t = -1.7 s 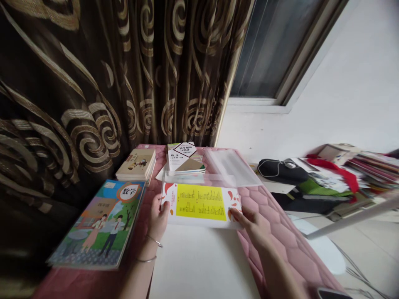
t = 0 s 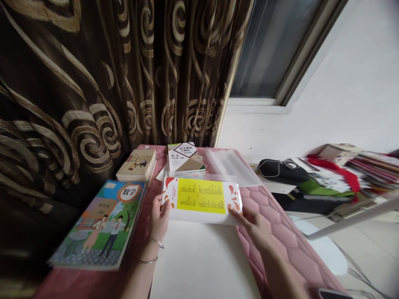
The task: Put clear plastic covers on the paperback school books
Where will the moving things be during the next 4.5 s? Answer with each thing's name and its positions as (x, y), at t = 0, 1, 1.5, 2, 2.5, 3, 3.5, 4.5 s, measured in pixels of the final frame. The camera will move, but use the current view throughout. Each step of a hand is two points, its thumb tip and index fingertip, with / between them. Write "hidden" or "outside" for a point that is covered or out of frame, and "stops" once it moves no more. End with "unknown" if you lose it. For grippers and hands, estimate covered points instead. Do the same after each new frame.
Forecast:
right hand: (231, 209)/(229, 210) (231, 208)/(229, 208) (231, 212)/(229, 209) (230, 211)/(228, 209) (230, 213)/(227, 208) (228, 212)/(226, 209) (231, 209)/(230, 212) (224, 198)/(227, 208)

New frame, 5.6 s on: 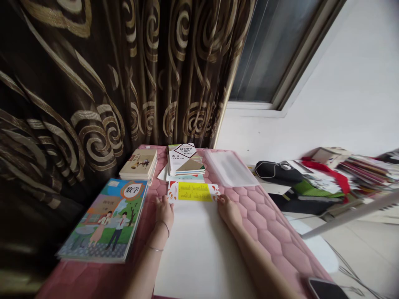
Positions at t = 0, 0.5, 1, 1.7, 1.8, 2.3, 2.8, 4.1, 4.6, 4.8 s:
left hand: (171, 205)/(169, 194) (202, 248)/(203, 224) outside/(220, 278) (202, 243)/(196, 218) (199, 239)/(194, 215) (198, 236)/(193, 216) (192, 207)/(189, 199) (189, 200)/(176, 186) (186, 205)/(174, 191) (180, 212)/(172, 201)
right hand: (220, 199)/(219, 197) (220, 200)/(216, 199) (220, 201)/(216, 199) (221, 205)/(218, 203) (222, 205)/(219, 204) (201, 228)/(199, 215) (215, 229)/(215, 217) (207, 195)/(212, 188) (210, 195)/(215, 190) (201, 196)/(207, 190)

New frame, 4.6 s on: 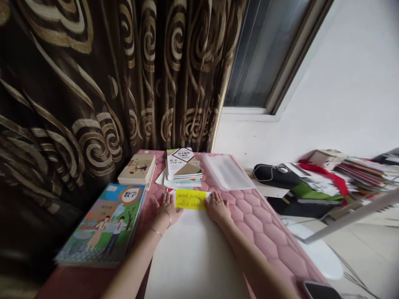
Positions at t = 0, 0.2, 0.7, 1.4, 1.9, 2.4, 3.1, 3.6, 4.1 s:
left hand: (183, 209)/(172, 196) (178, 216)/(170, 205) (177, 219)/(170, 208) (176, 220)/(170, 210) (176, 219)/(170, 209) (174, 217)/(170, 207) (237, 230)/(219, 210) (237, 233)/(221, 209) (238, 232)/(222, 213)
right hand: (207, 199)/(213, 193) (198, 200)/(204, 193) (166, 197)/(174, 194) (166, 203)/(175, 195) (168, 188)/(175, 187) (205, 215)/(200, 211) (221, 208)/(222, 208) (216, 193)/(222, 196) (221, 207)/(226, 205)

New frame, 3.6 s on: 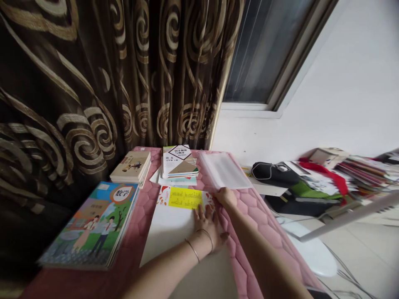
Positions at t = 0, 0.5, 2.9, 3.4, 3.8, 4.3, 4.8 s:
yellow paperback book with clear plastic cover: (187, 233) (186, 234) (188, 239) (191, 242) (204, 239) (204, 237) (203, 233)
left hand: (231, 234)/(216, 209) (231, 234)/(217, 214) outside/(210, 298) outside/(170, 288) (156, 231)/(162, 233) (147, 234)/(157, 230) (151, 234)/(159, 231)
right hand: (212, 192)/(217, 196) (216, 206)/(222, 204) unknown

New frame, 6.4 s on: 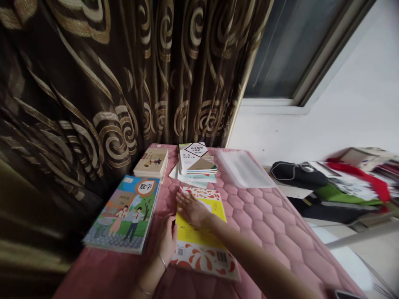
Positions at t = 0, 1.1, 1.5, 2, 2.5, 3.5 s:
left hand: (173, 225)/(177, 218) (196, 198)/(198, 188) (194, 199)/(190, 188) (194, 246)/(197, 224) (178, 284)/(189, 256) (177, 233)/(173, 231)
right hand: (179, 209)/(175, 198) (193, 193)/(191, 187) (206, 196)/(212, 189) (203, 229)/(204, 213) (209, 295)/(214, 263) (215, 271)/(209, 252)

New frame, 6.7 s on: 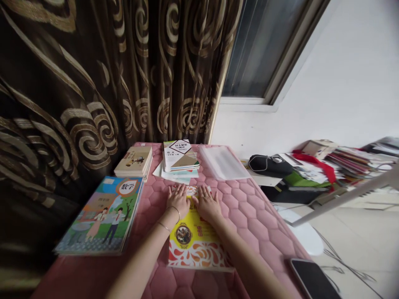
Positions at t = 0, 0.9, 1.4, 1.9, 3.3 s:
yellow paperback book with clear plastic cover: (196, 223) (196, 223) (198, 225) (190, 195) (189, 197)
left hand: (188, 199)/(188, 187) (172, 230)/(175, 220) (176, 223)/(174, 222) (172, 193)/(169, 185) (170, 219)/(175, 214)
right hand: (192, 196)/(197, 187) (218, 231)/(215, 225) (215, 224)/(218, 230) (204, 190)/(207, 199) (213, 229)/(209, 220)

